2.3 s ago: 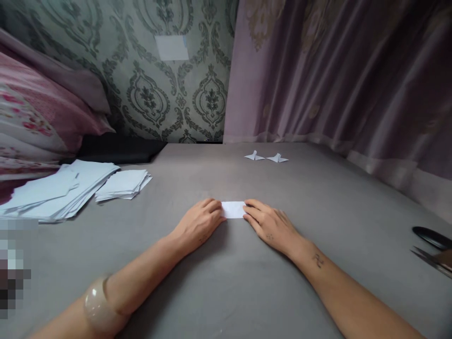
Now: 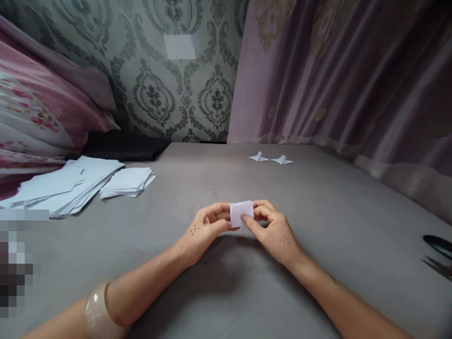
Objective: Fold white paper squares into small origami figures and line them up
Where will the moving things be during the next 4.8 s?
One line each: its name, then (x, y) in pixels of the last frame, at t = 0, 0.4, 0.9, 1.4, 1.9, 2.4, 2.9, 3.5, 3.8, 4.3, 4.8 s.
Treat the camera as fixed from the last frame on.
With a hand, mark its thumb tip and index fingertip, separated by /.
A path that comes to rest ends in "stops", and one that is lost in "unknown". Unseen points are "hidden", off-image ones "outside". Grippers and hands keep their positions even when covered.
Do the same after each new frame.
white paper square: (242, 214) (239, 214) (241, 222) (234, 233) (240, 216) (236, 213) stops
left hand: (239, 223)/(244, 210) (237, 210)/(241, 212) (238, 213)/(242, 219) (235, 210)/(229, 231) (235, 214)/(232, 219) (224, 221)/(232, 215) (228, 218)/(231, 221) (229, 213)/(227, 219) (230, 213)/(226, 218) (228, 214)/(223, 218) (230, 220)/(235, 223)
right hand: (244, 216)/(248, 224) (245, 214)/(247, 221) (247, 212)/(248, 210) (241, 220)/(241, 226) (248, 210)/(247, 214) (250, 220)/(241, 214) (246, 219)/(240, 220) (243, 211)/(246, 221) (242, 211)/(248, 221) (244, 213)/(249, 220) (247, 216)/(230, 210)

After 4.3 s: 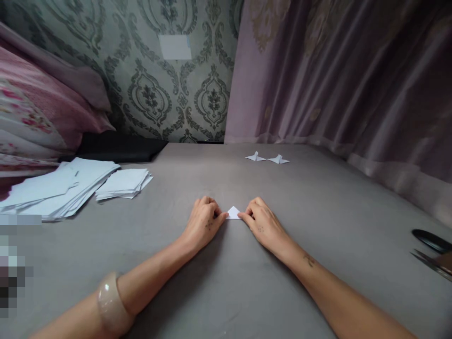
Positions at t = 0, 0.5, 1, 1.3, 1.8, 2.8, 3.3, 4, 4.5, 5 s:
left hand: (225, 214)/(221, 218) (228, 220)/(233, 222) (227, 226)/(230, 228) (221, 231)/(222, 236) (227, 227)/(229, 221) (227, 219)/(229, 220) (234, 221)/(233, 221) (233, 209)/(237, 210) stops
right hand: (242, 213)/(246, 219) (244, 216)/(228, 210) (244, 218)/(229, 212) (245, 217)/(229, 211) (246, 221)/(228, 212) (249, 223)/(241, 218) (244, 217)/(243, 221) (255, 207)/(243, 211) (244, 215)/(240, 214) (244, 212)/(240, 213)

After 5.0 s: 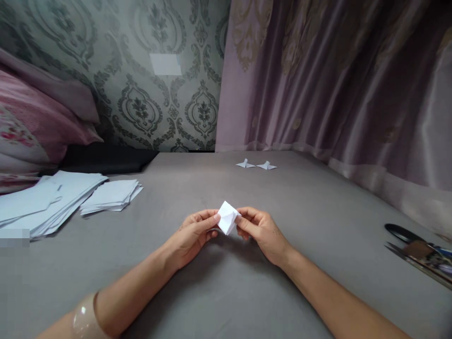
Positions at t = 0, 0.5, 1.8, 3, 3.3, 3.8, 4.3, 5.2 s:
white paper square: (227, 218) (233, 221) (227, 215) (220, 212) (217, 215) (216, 211) stops
left hand: (222, 215)/(227, 218) (222, 211)/(224, 208) (223, 215)/(227, 215) (208, 212)/(200, 205) (201, 218)/(200, 205) (221, 234)/(217, 210) (216, 226)/(217, 227) (220, 222)/(219, 230)
right hand: (233, 216)/(230, 218) (235, 214)/(236, 220) (240, 219)/(234, 206) (239, 223)/(230, 228) (238, 223)/(229, 228) (233, 214)/(229, 217) (238, 217)/(231, 220) (236, 223)/(234, 227)

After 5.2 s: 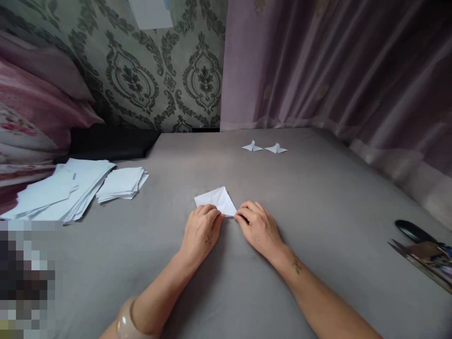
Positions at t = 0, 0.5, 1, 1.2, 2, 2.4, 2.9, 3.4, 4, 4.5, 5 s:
left hand: (222, 215)/(221, 220) (222, 213)/(221, 215) (222, 212)/(220, 215) (222, 213)/(220, 215) (208, 212)/(218, 215) (211, 208)/(222, 201) (219, 211)/(222, 212) (222, 214)/(226, 215) (228, 224)/(232, 218) (229, 229)/(233, 219) (219, 230)/(222, 221)
right hand: (238, 216)/(236, 218) (236, 212)/(236, 215) (247, 209)/(241, 209) (238, 215)/(227, 216) (237, 222)/(224, 221) (238, 223)/(223, 217) (238, 224)/(222, 220) (242, 216)/(233, 219) (246, 217)/(238, 221) (240, 216)/(228, 208) (224, 228)/(218, 217)

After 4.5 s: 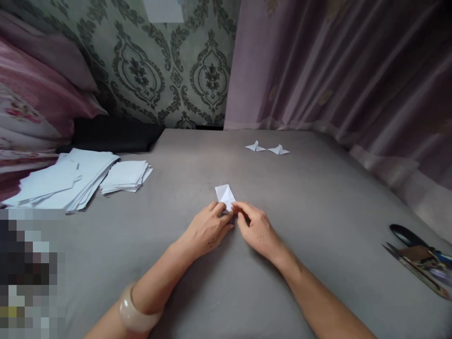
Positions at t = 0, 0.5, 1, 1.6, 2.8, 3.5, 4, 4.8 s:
left hand: (231, 225)/(235, 216) (222, 225)/(225, 217) (221, 224)/(225, 218) (218, 214)/(222, 208) (222, 216)/(223, 219) (224, 207)/(224, 210) (226, 208)/(225, 209) (209, 207)/(217, 206)
right hand: (243, 213)/(231, 205) (227, 224)/(220, 213) (242, 220)/(235, 217) (231, 209)/(230, 204) (245, 218)/(237, 215) (240, 211)/(239, 215) (251, 209)/(243, 209) (241, 222)/(227, 218)

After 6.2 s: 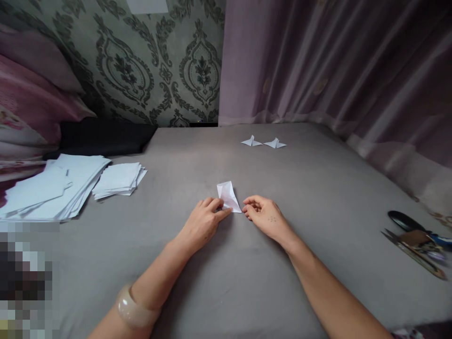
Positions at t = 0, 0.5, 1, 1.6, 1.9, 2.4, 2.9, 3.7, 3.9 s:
white paper square: (228, 199) (228, 198) (222, 197) stops
left hand: (220, 214)/(233, 210) (237, 226)/(243, 212) (219, 207)/(215, 203) (213, 211)/(219, 212) (215, 212)/(223, 215) (221, 215)/(228, 219) (224, 216)/(222, 220) (225, 209)/(225, 211) (225, 210)/(226, 207)
right hand: (248, 208)/(243, 204) (246, 209)/(239, 208) (234, 211)/(231, 212) (234, 212)/(226, 209) (241, 205)/(230, 206) (243, 216)/(231, 215) (239, 216)/(237, 220) (245, 212)/(241, 214) (243, 213)/(232, 214)

